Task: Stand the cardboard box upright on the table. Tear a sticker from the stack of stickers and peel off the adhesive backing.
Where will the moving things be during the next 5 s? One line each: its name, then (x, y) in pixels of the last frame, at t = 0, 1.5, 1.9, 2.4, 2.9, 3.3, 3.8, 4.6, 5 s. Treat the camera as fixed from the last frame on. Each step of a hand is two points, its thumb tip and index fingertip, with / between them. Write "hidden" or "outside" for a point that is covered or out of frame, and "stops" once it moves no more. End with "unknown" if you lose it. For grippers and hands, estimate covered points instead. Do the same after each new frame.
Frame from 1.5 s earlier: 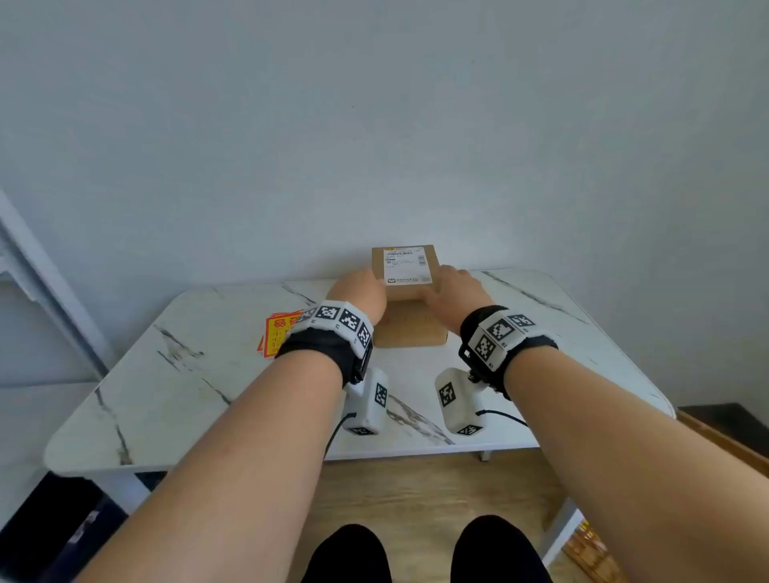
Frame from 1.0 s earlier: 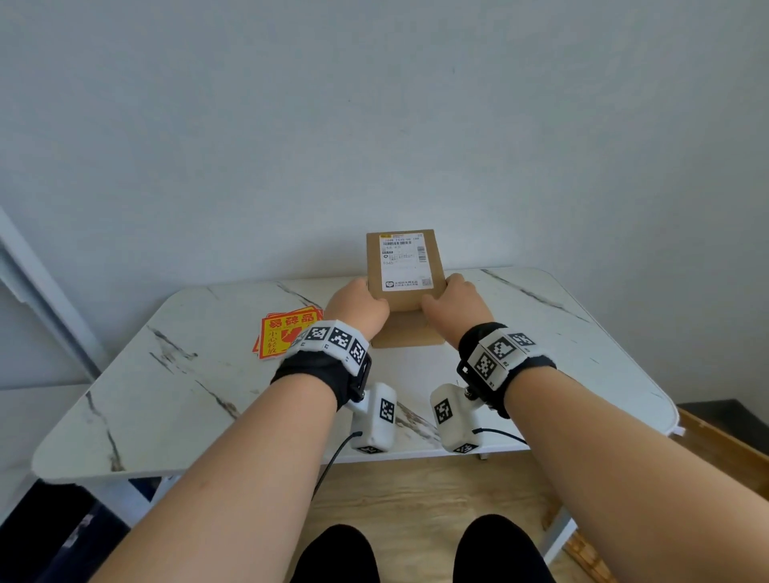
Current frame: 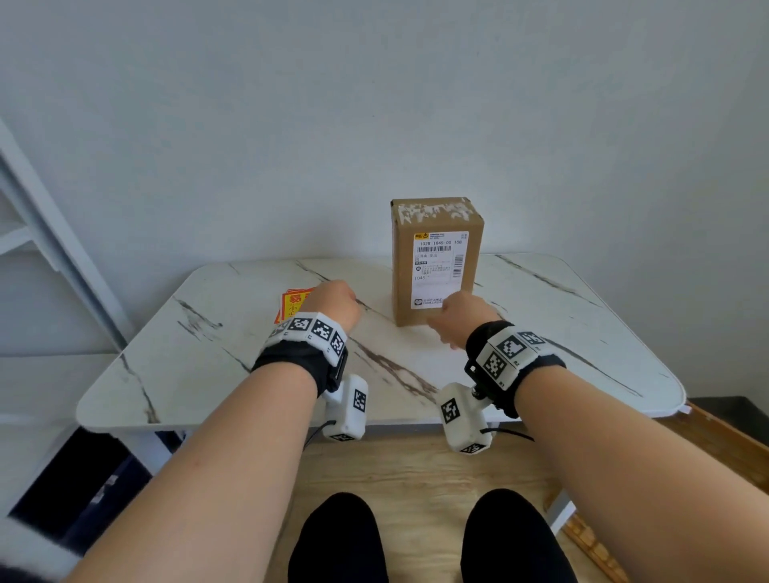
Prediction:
yellow and red fragile sticker: (297, 303) (294, 302) (323, 323) (350, 359) stops
left hand: (341, 307)/(353, 318) (270, 322)/(283, 309) (298, 317)/(298, 318) (343, 357)/(333, 353) (338, 372)/(331, 355) stops
right hand: (441, 316)/(438, 325) (341, 304)/(336, 292) (369, 300)/(358, 304) (369, 348)/(360, 344) (353, 372)/(349, 369) (345, 378)/(345, 374) (343, 378)/(344, 372) (339, 379)/(345, 372) (339, 371)/(346, 371)

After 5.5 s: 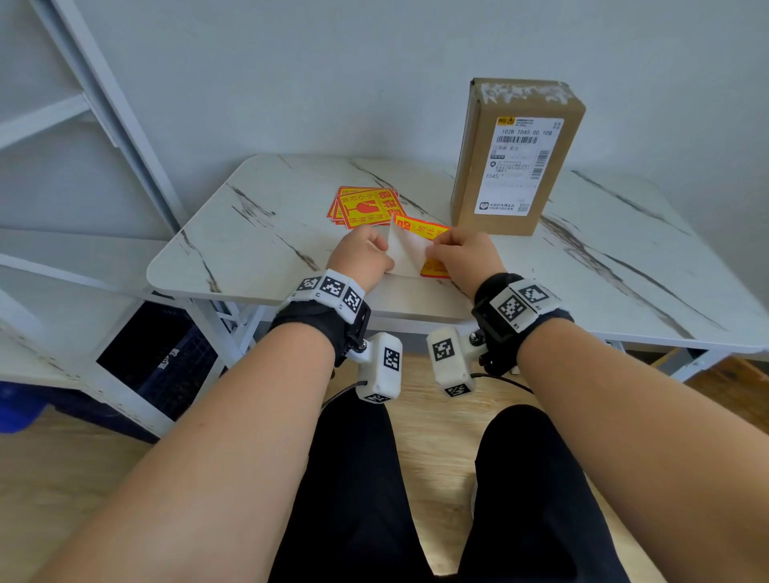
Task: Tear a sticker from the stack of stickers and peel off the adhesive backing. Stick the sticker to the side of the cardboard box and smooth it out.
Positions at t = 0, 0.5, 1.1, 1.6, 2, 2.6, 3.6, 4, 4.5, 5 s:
yellow and red fragile sticker: (427, 240) (448, 199) (440, 183) (434, 218) (445, 131) (514, 59) (525, 71) (526, 72) (526, 77) (527, 81)
white sticker backing paper: (402, 255) (369, 237) (377, 236) (384, 235) (392, 234) hidden hidden hidden hidden hidden
left hand: (389, 261)/(389, 247) (319, 235)/(336, 222) (437, 233)/(406, 216) (413, 199)/(410, 203) (413, 135)/(413, 155) (469, 72)/(469, 64) (497, 80)/(471, 56) (499, 77)/(471, 58) (502, 80)/(475, 57) (492, 76)/(495, 82)
right hand: (428, 252)/(430, 255) (473, 211)/(463, 207) (462, 196)/(456, 204) (461, 188)/(453, 194) (474, 139)/(477, 147) (563, 100)/(542, 78) (574, 82)/(555, 76) (575, 82)/(555, 76) (571, 88)/(550, 86) (575, 99)/(554, 95)

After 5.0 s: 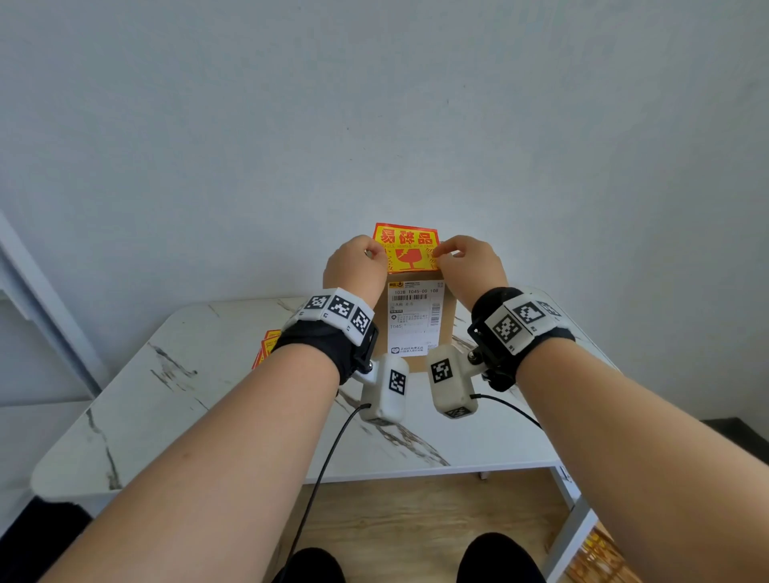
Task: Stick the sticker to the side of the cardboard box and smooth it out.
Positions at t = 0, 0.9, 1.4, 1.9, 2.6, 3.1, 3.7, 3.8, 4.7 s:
yellow and red fragile sticker: (407, 248) (410, 259) (411, 264) (412, 265) (413, 262) (414, 263) (412, 264) (412, 264) (405, 300)
left hand: (377, 248)/(382, 249) (390, 243)/(395, 248) (390, 244)/(394, 242) (389, 248)/(402, 240) (390, 247)/(391, 254) (388, 265)/(394, 245) (391, 269)/(395, 246) (385, 269)/(391, 243) (396, 299)/(376, 261)
right hand: (448, 258)/(432, 254) (415, 246)/(408, 255) (426, 243)/(408, 245) (436, 247)/(412, 244) (435, 250)/(431, 248) (410, 268)/(432, 248) (447, 271)/(443, 245) (445, 272)/(432, 249) (423, 271)/(423, 278)

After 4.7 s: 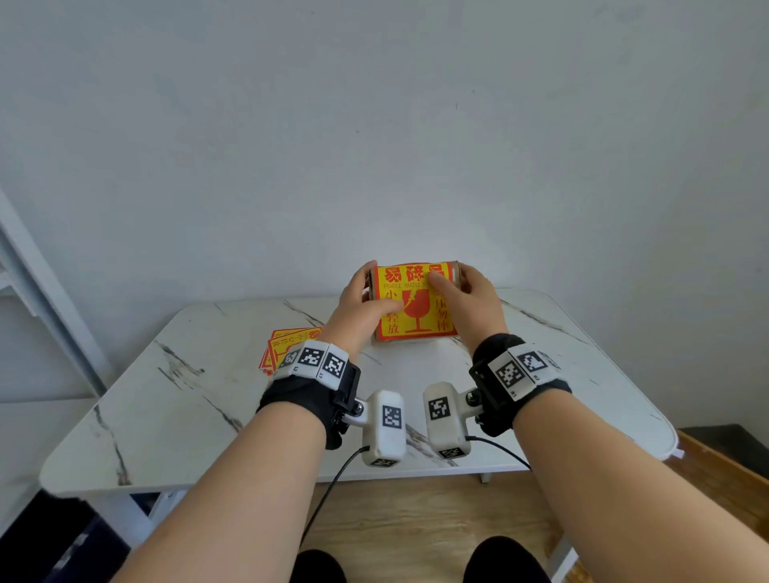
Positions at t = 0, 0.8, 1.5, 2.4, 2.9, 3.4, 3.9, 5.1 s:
cardboard box: (415, 303) (412, 318) (411, 316) (406, 319) (406, 321) (409, 312) (412, 316) (410, 300)
yellow and red fragile sticker: (415, 301) (415, 329) (412, 335) (408, 356) (408, 354) (409, 325) (408, 264) (407, 252)
left hand: (406, 300)/(385, 262) (384, 293)/(395, 288) (379, 300)/(394, 292) (405, 314)/(389, 306) (389, 316)/(389, 305) (387, 329)/(370, 322) (396, 268)/(375, 285) (390, 284)/(375, 293)
right hand: (433, 273)/(432, 280) (425, 286)/(435, 288) (420, 289)/(429, 294) (416, 322)/(416, 314) (427, 317)/(420, 314) (426, 328)/(440, 320) (425, 265)/(424, 294) (422, 304)/(437, 286)

